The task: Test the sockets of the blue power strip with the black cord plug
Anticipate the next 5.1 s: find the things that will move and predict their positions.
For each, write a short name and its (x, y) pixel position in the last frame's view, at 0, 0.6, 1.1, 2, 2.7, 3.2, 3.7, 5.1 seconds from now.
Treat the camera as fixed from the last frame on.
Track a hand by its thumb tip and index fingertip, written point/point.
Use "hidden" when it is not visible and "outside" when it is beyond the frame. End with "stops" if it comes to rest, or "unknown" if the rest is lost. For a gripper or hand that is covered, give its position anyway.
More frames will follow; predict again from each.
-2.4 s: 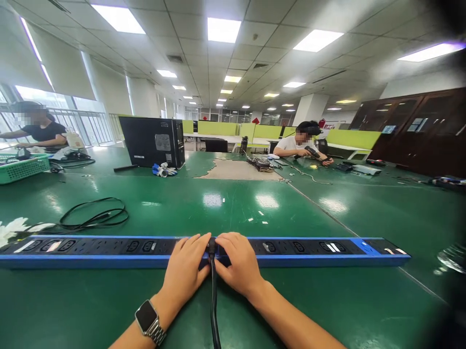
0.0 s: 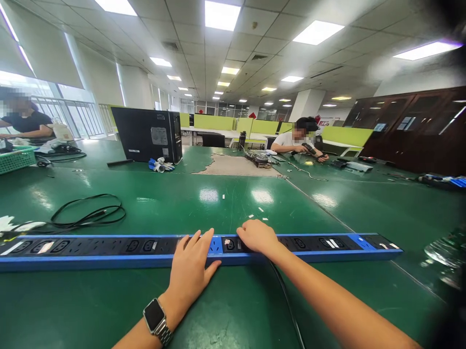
black power cord with plug: (256, 245) (261, 244) (265, 243) (213, 241) (214, 243) (217, 248) (215, 243) (164, 244)
left hand: (214, 255)/(215, 230) (214, 255)/(213, 228) (215, 256)/(214, 228) (208, 246)/(213, 235) (215, 229)/(218, 239) (234, 229)/(229, 239) (212, 254)/(220, 236) (175, 222)/(171, 231)
right hand: (241, 229)/(242, 239) (265, 254)/(261, 236) (257, 243)/(260, 235) (234, 268)/(231, 251) (243, 255)/(237, 254) (242, 255)/(236, 257) (246, 245)/(242, 243) (242, 247)/(238, 246)

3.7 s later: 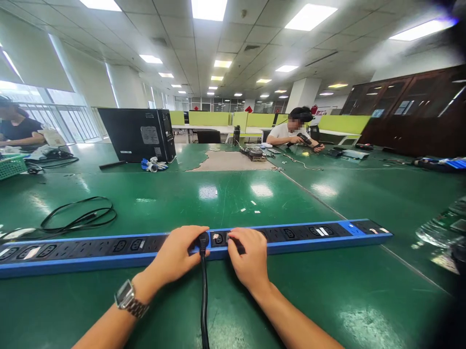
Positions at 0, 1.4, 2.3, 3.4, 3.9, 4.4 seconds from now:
black power cord with plug: (203, 239) (151, 243) (149, 243) (202, 239) (202, 246) (205, 240)
left hand: (199, 250)/(207, 232) (160, 221)/(159, 231) (140, 239)/(153, 229) (205, 245)/(205, 230) (197, 254)/(194, 232) (197, 253)/(194, 232)
right hand: (233, 240)/(229, 238) (230, 241)/(226, 241) (230, 241)/(226, 240) (234, 239)/(230, 236) (182, 216)/(189, 211) (209, 216)/(199, 223)

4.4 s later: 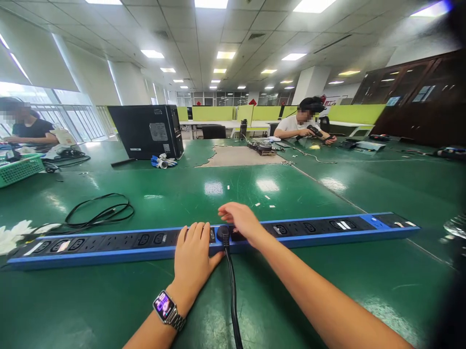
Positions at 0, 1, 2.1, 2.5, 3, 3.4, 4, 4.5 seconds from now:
black power cord with plug: (224, 234) (285, 229) (271, 230) (271, 233) (274, 232) (272, 199) (164, 231) (176, 244)
left hand: (217, 246)/(213, 226) (219, 248)/(212, 225) (220, 247)/(213, 225) (221, 249)/(211, 226) (274, 241)/(278, 225) (276, 196)/(273, 183) (168, 236)/(167, 222) (181, 245)/(185, 230)
right hand: (228, 211)/(217, 217) (273, 223)/(272, 217) (280, 231)/(264, 225) (257, 217)/(262, 229) (279, 214)/(272, 220) (278, 211)/(274, 224) (267, 221)/(266, 218) (270, 225)/(267, 222)

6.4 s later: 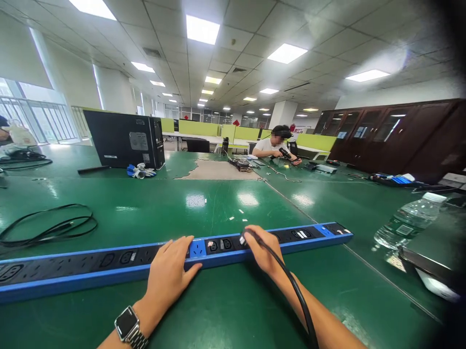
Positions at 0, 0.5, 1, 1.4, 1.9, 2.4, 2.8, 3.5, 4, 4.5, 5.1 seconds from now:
black power cord with plug: (254, 236) (243, 242) (249, 242) (248, 239) (212, 144) (135, 254) (147, 251) (196, 247) (252, 233) (239, 241) (246, 239)
left hand: (196, 258)/(194, 238) (199, 260)/(198, 238) (246, 248)/(249, 238) (243, 241)/(246, 234) (222, 149)/(218, 130) (150, 252)/(152, 238) (156, 253)/(156, 237) (188, 262)/(188, 235) (190, 261)/(187, 239) stops
right hand: (249, 229)/(245, 227) (242, 241)/(240, 238) (246, 255)/(246, 233) (244, 258)/(246, 233) (244, 256)/(245, 232) (243, 255)/(245, 232) (243, 254)/(245, 232) (186, 250)/(190, 238) (239, 222)/(234, 225) (234, 232)/(233, 237) (234, 233)/(233, 239)

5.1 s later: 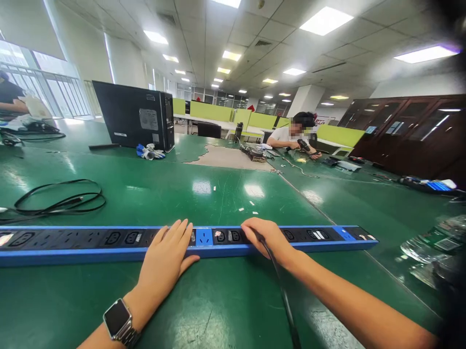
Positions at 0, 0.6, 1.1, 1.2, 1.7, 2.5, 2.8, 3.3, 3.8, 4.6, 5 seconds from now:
black power cord with plug: (257, 235) (255, 238) (218, 207) (159, 224) (145, 239) (203, 229) (202, 231) (231, 255) (262, 230) (254, 232) (249, 233)
left hand: (199, 251)/(194, 226) (239, 261)/(236, 228) (221, 212)/(218, 197) (173, 226)/(168, 211) (148, 243)/(154, 228) (207, 233)/(209, 228) (206, 237)/(209, 232) (228, 262)/(238, 237) (190, 249)/(191, 232) (202, 250)/(202, 232) (239, 253)/(250, 226)
right hand: (245, 227)/(242, 233) (251, 251)/(253, 219) (249, 251)/(253, 223) (248, 252)/(253, 223) (248, 251)/(253, 223) (248, 251)/(252, 223) (248, 251)/(253, 224) (222, 278)/(227, 241) (252, 227)/(247, 227) (252, 230)/(253, 236) (248, 232)/(249, 234)

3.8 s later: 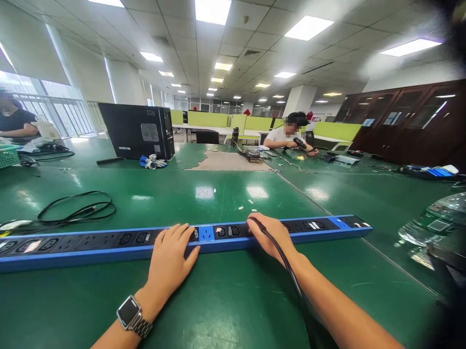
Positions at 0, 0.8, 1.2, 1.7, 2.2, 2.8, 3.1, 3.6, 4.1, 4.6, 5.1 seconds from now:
black power cord with plug: (258, 224) (251, 226) (247, 227) (256, 231) (262, 211) (154, 230) (155, 239) (204, 233) (203, 237) (263, 229) (250, 233)
left hand: (194, 245)/(194, 230) (205, 245)/(204, 229) (238, 246)/(246, 221) (252, 238)/(255, 223) (261, 213)/(265, 203) (157, 235)/(163, 227) (155, 246)/(162, 230) (208, 234)/(211, 223) (194, 252)/(194, 225) (198, 250)/(193, 226) (198, 249)/(193, 225)
right hand: (248, 222)/(245, 223) (249, 224)/(251, 231) (245, 226)/(247, 229) (257, 241)/(255, 220) (251, 242)/(254, 223) (250, 244)/(255, 223) (250, 245)/(255, 223) (242, 250)/(243, 223) (201, 236)/(197, 222) (252, 224)/(250, 222) (244, 234)/(239, 228)

